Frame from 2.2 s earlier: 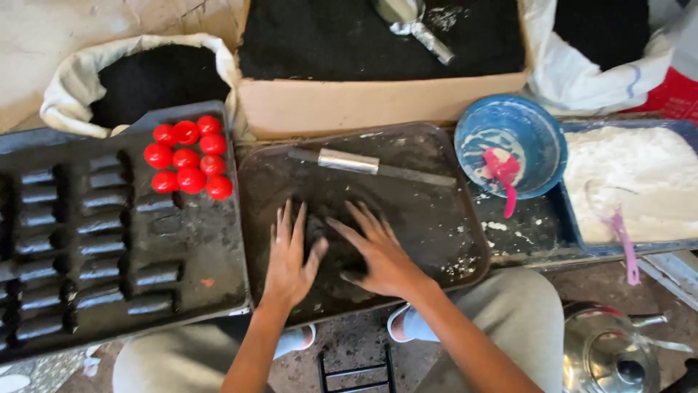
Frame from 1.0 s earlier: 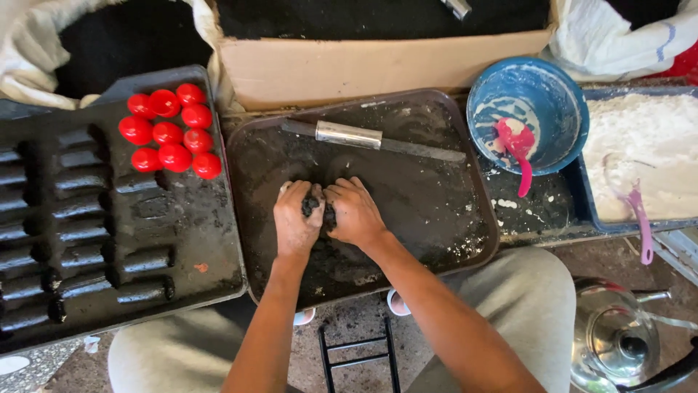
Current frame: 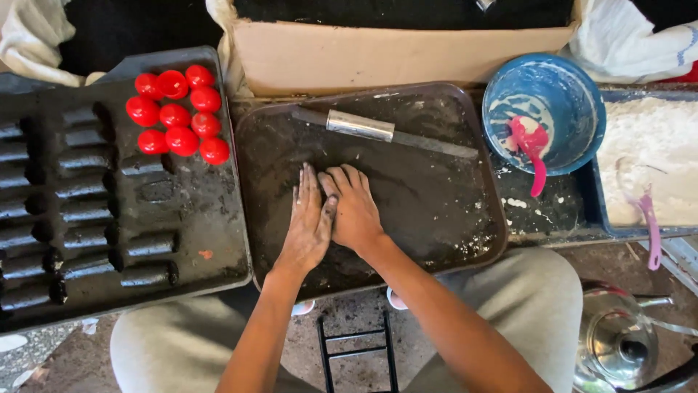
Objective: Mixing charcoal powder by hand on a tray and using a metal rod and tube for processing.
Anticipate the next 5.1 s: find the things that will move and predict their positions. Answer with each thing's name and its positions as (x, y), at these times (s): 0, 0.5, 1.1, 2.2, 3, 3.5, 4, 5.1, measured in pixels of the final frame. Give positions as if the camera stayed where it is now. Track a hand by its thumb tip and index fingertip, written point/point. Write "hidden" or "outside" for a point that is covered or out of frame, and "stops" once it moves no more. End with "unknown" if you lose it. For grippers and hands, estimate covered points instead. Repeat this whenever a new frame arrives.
black charcoal dough lump: (327, 207) (319, 200) (311, 224) (307, 221) (286, 193) (281, 183) (345, 215) (361, 202)
left hand: (328, 199)/(316, 168) (323, 200)/(311, 167) (304, 205)/(278, 173) (287, 211)/(268, 174) (276, 185)/(268, 154) (280, 182)/(268, 153) (351, 163)/(289, 127) (341, 158)/(336, 172)
right hand: (324, 213)/(319, 176) (318, 201)/(313, 184) (313, 275)/(306, 195) (322, 249)/(302, 193) (291, 210)/(282, 161) (296, 183)/(281, 163) (379, 224)/(380, 181) (371, 217)/(376, 191)

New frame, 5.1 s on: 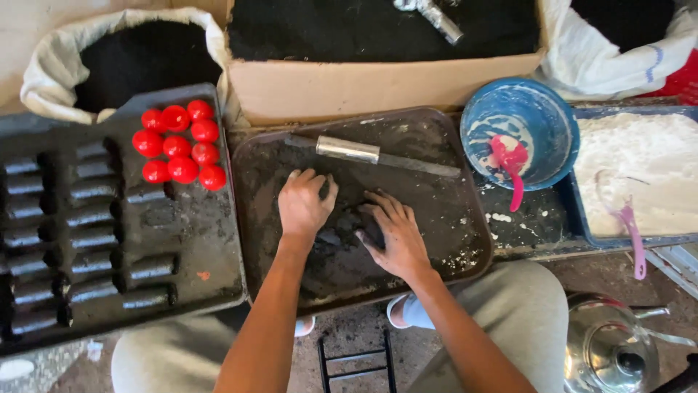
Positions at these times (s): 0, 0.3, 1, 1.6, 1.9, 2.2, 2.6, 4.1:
black charcoal dough lump: (347, 221) (354, 226) (359, 218) (364, 222) (365, 218) (348, 226) (317, 199) (333, 224)
left hand: (328, 180)/(323, 193) (347, 230)/(305, 182) (370, 220)/(335, 156) (359, 215)/(355, 206) (361, 221)/(353, 194) (314, 229)/(284, 194) (292, 167)/(258, 147) (285, 172)/(251, 155)
right hand: (356, 234)/(360, 209) (361, 232)/(364, 208) (368, 228)/(368, 202) (371, 230)/(375, 200) (377, 228)/(377, 199) (348, 254)/(369, 182) (311, 232)/(327, 163) (362, 249)/(365, 208)

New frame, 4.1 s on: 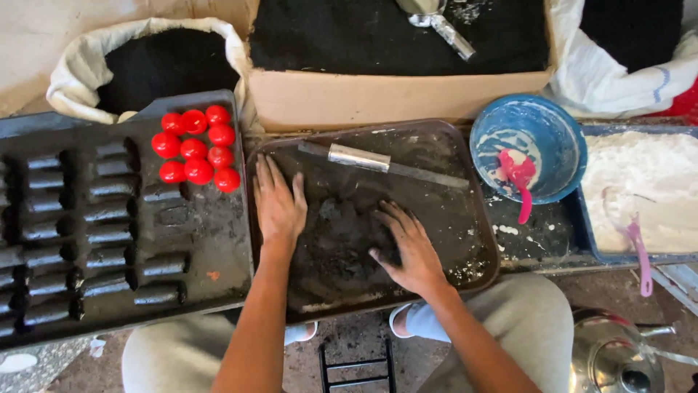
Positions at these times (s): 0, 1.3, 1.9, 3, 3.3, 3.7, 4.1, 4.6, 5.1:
black charcoal dough lump: (344, 227) (334, 227) (326, 227) (325, 216) (322, 211) (317, 204) (321, 206) (322, 206) (341, 235)
left hand: (298, 175)/(267, 157) (331, 215)/(326, 215) (318, 210)/(307, 201) (306, 207)/(299, 193) (305, 208)/(298, 194) (308, 206)/(303, 192) (310, 207)/(307, 193) (313, 205)/(308, 189) (331, 175)/(302, 151)
right hand: (371, 253)/(375, 212) (336, 246)/(337, 214) (332, 253)/(330, 216) (321, 217)/(318, 198) (329, 196)/(330, 175) (318, 194)/(320, 176) (320, 199)/(322, 175) (325, 209)/(326, 182) (343, 245)/(346, 214)

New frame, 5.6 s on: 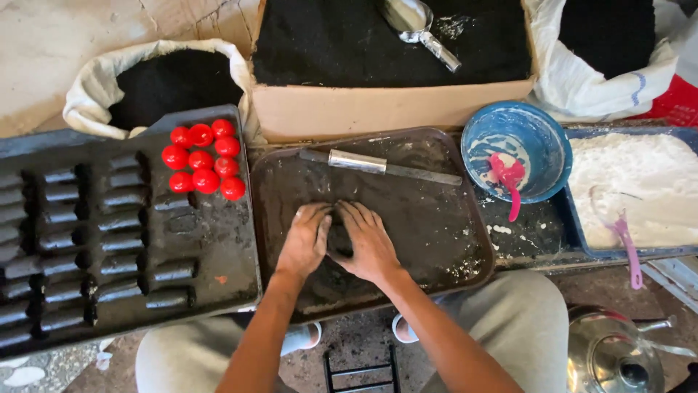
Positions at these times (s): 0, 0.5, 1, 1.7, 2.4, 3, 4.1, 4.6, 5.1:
black charcoal dough lump: (337, 234) (326, 232) (348, 238) (352, 234) (327, 233) (322, 236) (319, 229) (334, 240) (355, 238)
left hand: (331, 217)/(333, 215) (326, 224)/(323, 217) (365, 256)/(342, 205) (350, 227)/(340, 223) (331, 226)/(319, 197) (319, 228)/(308, 207) (316, 214)/(316, 222) (333, 228)/(311, 193) (351, 240)/(351, 216)
right hand: (331, 257)/(335, 209) (330, 244)/(328, 221) (362, 263)/(348, 212) (351, 266)/(354, 213) (331, 248)/(324, 218) (326, 257)/(323, 231) (323, 253)/(320, 226) (348, 275)/(345, 216) (351, 266)/(364, 212)

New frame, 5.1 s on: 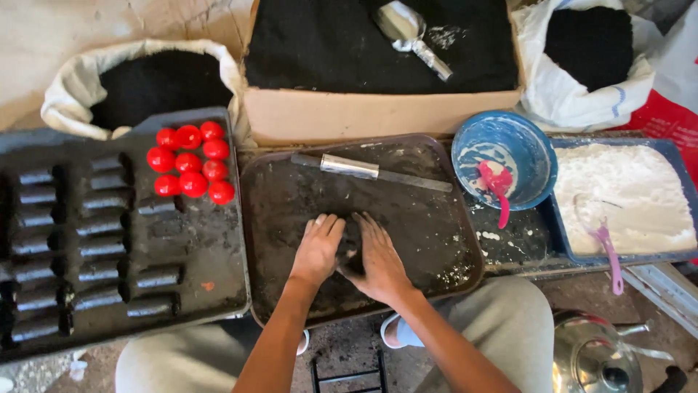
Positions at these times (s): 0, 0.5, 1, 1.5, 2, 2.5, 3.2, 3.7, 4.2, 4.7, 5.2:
black charcoal dough lump: (347, 245) (344, 243) (309, 227) (307, 235) (326, 238) (325, 256) (304, 248) (304, 232) (301, 232) (292, 233) (313, 241)
left hand: (342, 246)/(343, 222) (338, 260)/(338, 221) (305, 215)/(302, 197) (298, 220)/(301, 199) (301, 220)/(300, 202) (298, 221)/(301, 203) (289, 218)/(292, 202) (303, 225)/(302, 212) (298, 224)/(295, 218) (297, 222)/(294, 220) (318, 231)/(305, 205)
right hand: (342, 273)/(356, 218) (341, 270)/(356, 209) (310, 252)/(306, 202) (309, 244)/(304, 224) (431, 274)/(435, 238) (373, 333)/(379, 342) (298, 325)/(300, 245) (313, 252)/(308, 208) (310, 246)/(303, 219) (314, 306)/(303, 246) (314, 258)/(307, 222)

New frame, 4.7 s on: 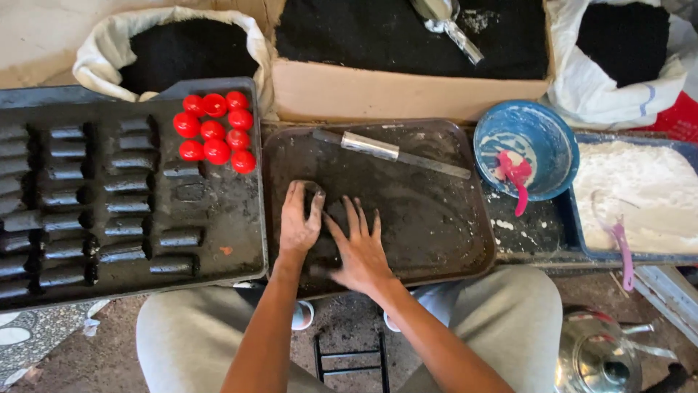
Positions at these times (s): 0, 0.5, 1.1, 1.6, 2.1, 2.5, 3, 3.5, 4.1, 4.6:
black charcoal dough lump: (313, 202) (332, 212) (336, 206) (319, 203) (344, 215) (364, 209) (365, 207) (361, 202) (350, 209) (331, 203)
left hand: (319, 192)/(316, 190) (338, 203)/(328, 176) (317, 192)/(310, 169) (316, 192)/(314, 170) (359, 232)/(344, 185) (357, 205)/(346, 190) (360, 214)/(347, 183) (358, 196)/(342, 181) (347, 189)/(338, 163) (337, 187)/(328, 161)
right hand: (330, 274)/(323, 215) (331, 230)/(327, 195) (350, 227)/(365, 170) (322, 210)/(316, 193) (354, 241)/(343, 189) (375, 218)/(376, 186) (375, 219)/(381, 190) (374, 217)/(380, 193) (340, 243)/(350, 181) (324, 199)/(324, 202)

